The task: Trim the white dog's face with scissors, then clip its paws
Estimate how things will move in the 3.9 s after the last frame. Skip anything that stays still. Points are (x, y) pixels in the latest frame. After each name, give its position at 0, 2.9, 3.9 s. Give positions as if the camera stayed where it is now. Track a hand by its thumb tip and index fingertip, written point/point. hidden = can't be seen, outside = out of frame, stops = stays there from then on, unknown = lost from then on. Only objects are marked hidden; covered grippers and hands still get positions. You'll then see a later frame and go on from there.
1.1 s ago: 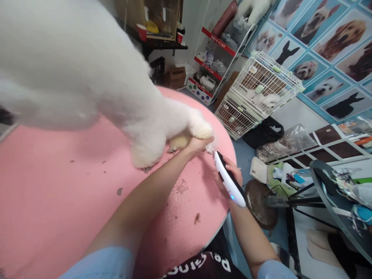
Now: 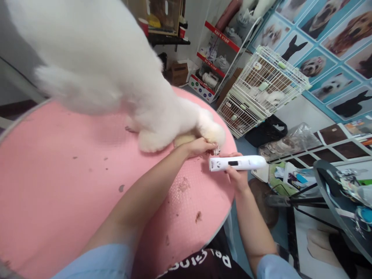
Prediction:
white electric pet clipper: (237, 163) (240, 184) (240, 179)
left hand: (221, 147)/(217, 150) (231, 149)/(225, 150) (228, 150)/(226, 150)
right hand: (226, 167)/(230, 157) (224, 173)/(239, 172) (224, 168)/(237, 165)

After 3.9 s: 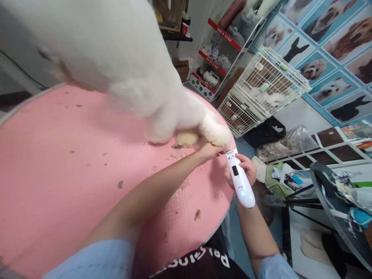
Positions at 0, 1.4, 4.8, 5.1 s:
white electric pet clipper: (239, 178) (239, 169) (214, 179) (218, 186)
fluffy white dog: (119, 62) (122, 62) (127, 64) (128, 62)
left hand: (228, 149)/(226, 149) (224, 145)/(222, 146) (224, 129)/(221, 137) (222, 128)/(220, 137)
right hand: (224, 167)/(237, 164) (222, 167)/(226, 162) (213, 178)/(209, 171) (212, 182)/(212, 175)

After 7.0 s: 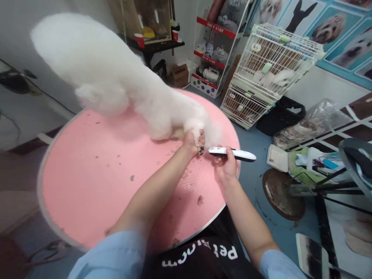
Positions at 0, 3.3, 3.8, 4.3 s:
white electric pet clipper: (232, 153) (198, 167) (239, 176) (227, 173)
fluffy white dog: (125, 81) (155, 109) (159, 112) (155, 106)
left hand: (199, 130)/(198, 132) (129, 134)/(164, 137) (191, 122)/(191, 127) (196, 118)/(194, 125)
right hand: (225, 146)/(225, 148) (199, 162)/(190, 164) (216, 168)/(229, 161) (203, 171)/(219, 158)

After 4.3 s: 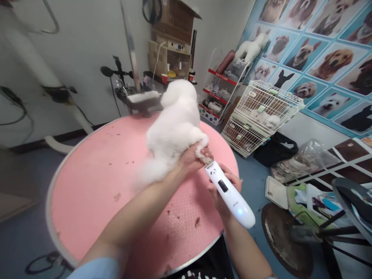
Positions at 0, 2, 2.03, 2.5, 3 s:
white electric pet clipper: (229, 193) (220, 202) (219, 201) (228, 202) (234, 195)
right hand: (208, 189)/(222, 178) (204, 187)/(218, 181) (204, 186)/(218, 180) (212, 191)/(222, 186) (215, 196)/(224, 181)

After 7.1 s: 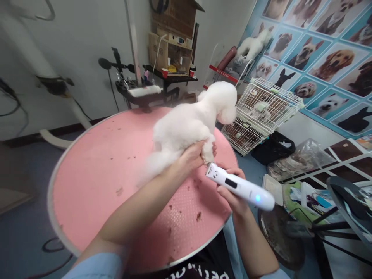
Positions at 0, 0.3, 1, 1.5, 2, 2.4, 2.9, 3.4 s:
white electric pet clipper: (239, 187) (242, 177) (233, 170) (230, 186) (232, 205) (227, 204) (224, 199) (223, 193)
left hand: (207, 143)/(208, 140) (200, 140)/(201, 142) (200, 139)/(200, 145) (203, 142)/(205, 138) (203, 141)/(204, 137) (202, 141)/(205, 135) (201, 142)/(202, 145) (201, 142)/(203, 143)
right hand: (219, 186)/(226, 174) (232, 172)/(236, 169) (222, 167)/(228, 163) (212, 184)/(224, 174) (213, 192)/(226, 185) (206, 190)/(225, 186) (205, 185)/(221, 181) (204, 183)/(220, 177)

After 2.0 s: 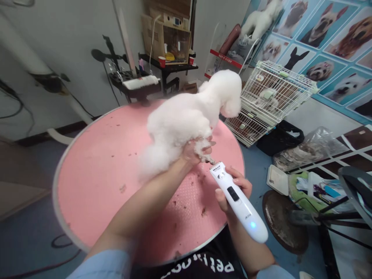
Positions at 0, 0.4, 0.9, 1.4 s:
white electric pet clipper: (238, 201) (232, 200) (229, 195) (228, 189)
left hand: (206, 134)/(207, 129) (205, 134)/(208, 128) (204, 135)/(205, 138) (203, 134)/(205, 136)
right hand: (217, 187)/(231, 181) (210, 185)/(230, 181) (209, 180)/(226, 177) (207, 178)/(224, 172)

